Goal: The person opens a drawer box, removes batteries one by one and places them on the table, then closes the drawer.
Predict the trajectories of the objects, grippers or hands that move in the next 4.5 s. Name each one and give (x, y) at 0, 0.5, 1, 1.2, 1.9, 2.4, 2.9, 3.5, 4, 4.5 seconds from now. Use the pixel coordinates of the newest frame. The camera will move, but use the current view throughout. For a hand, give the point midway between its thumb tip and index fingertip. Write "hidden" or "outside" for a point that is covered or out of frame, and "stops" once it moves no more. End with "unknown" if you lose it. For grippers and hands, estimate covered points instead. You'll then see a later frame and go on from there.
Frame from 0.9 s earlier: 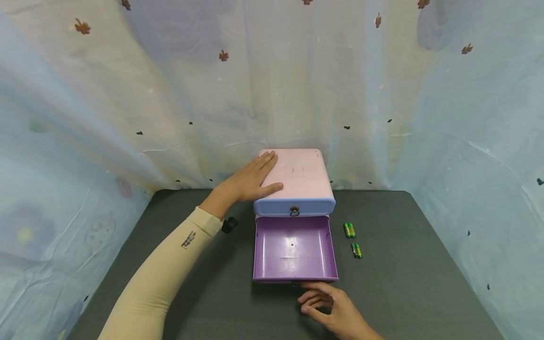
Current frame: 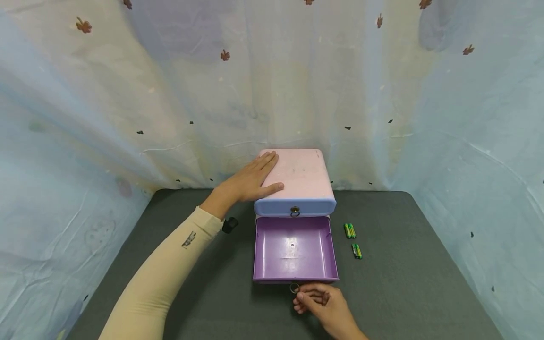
purple drawer with ring pull: (295, 251) (295, 251) (295, 251) (295, 252) (295, 249) (296, 246) (295, 243) (294, 239) (294, 235) (294, 231)
right hand: (294, 298) (293, 297) (294, 297) (294, 297) (294, 290) (294, 282) (294, 273) (292, 264) (291, 256) (291, 248)

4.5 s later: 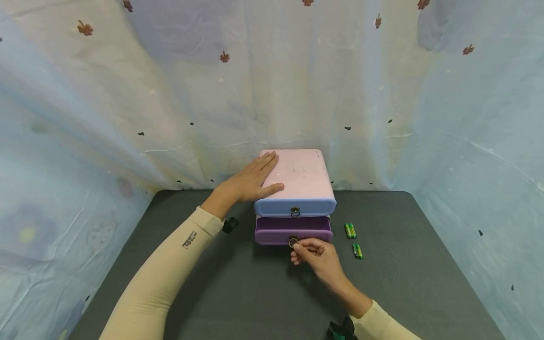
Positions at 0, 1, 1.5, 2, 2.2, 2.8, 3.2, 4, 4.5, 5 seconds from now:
right hand: (291, 248) (291, 237) (290, 234) (291, 233) (291, 232) (291, 232) (293, 233) (295, 240) (295, 243) (294, 245)

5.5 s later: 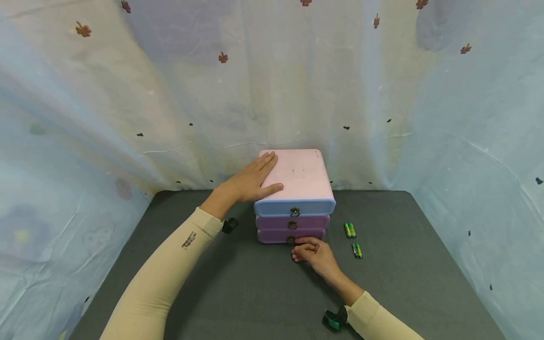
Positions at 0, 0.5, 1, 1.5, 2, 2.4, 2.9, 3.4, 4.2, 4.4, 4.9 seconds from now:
purple drawer with ring pull: (291, 237) (291, 237) (291, 237) (291, 237) (291, 238) (291, 239) (292, 241) (292, 243) (292, 247) stops
right hand: (292, 246) (291, 247) (289, 247) (289, 247) (289, 249) (289, 250) (289, 254) (289, 260) (289, 270) (289, 273) (290, 281)

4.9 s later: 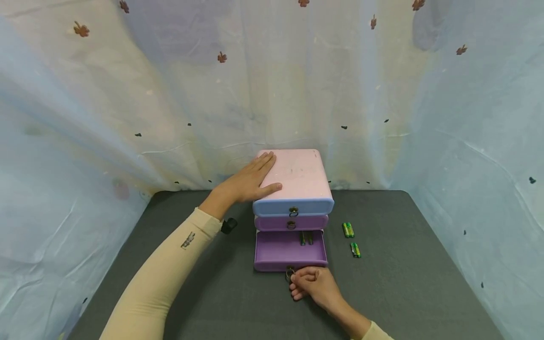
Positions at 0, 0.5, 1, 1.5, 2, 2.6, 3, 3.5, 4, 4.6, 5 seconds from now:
purple drawer with ring pull: (291, 251) (291, 255) (292, 258) (292, 261) (292, 265) stops
right hand: (288, 281) (289, 289) (289, 295) (290, 302) (291, 309) (290, 312) (293, 315) (297, 314) (302, 298) (310, 268) (314, 262)

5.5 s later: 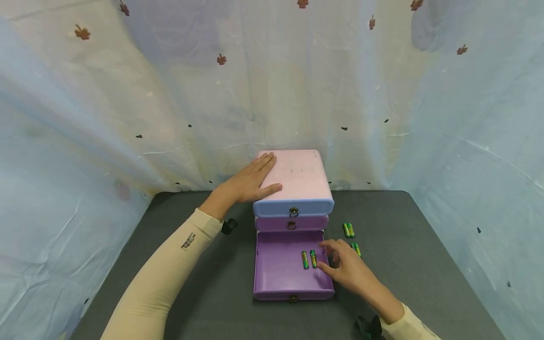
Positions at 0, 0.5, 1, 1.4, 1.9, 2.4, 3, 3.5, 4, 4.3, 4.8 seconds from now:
green and yellow battery: (314, 259) (314, 259) (314, 259) (313, 258) (313, 258) (315, 257) (318, 257) (324, 257) (334, 257) (341, 258) (350, 264)
right hand: (314, 256) (311, 258) (309, 261) (309, 261) (309, 262) (310, 261) (314, 259) (320, 258) (330, 260) (336, 262) (347, 267)

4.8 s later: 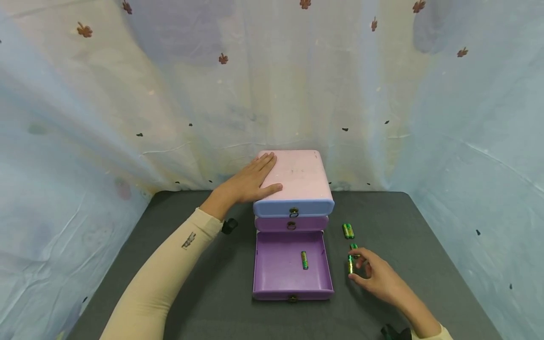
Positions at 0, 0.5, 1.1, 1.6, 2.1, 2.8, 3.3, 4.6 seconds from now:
green and yellow battery: (350, 264) (356, 269) (362, 273) (364, 273) (364, 272) (364, 272) hidden hidden
right hand: (346, 267) (352, 272) (357, 275) (359, 276) (359, 276) (350, 263) (334, 259) (310, 260)

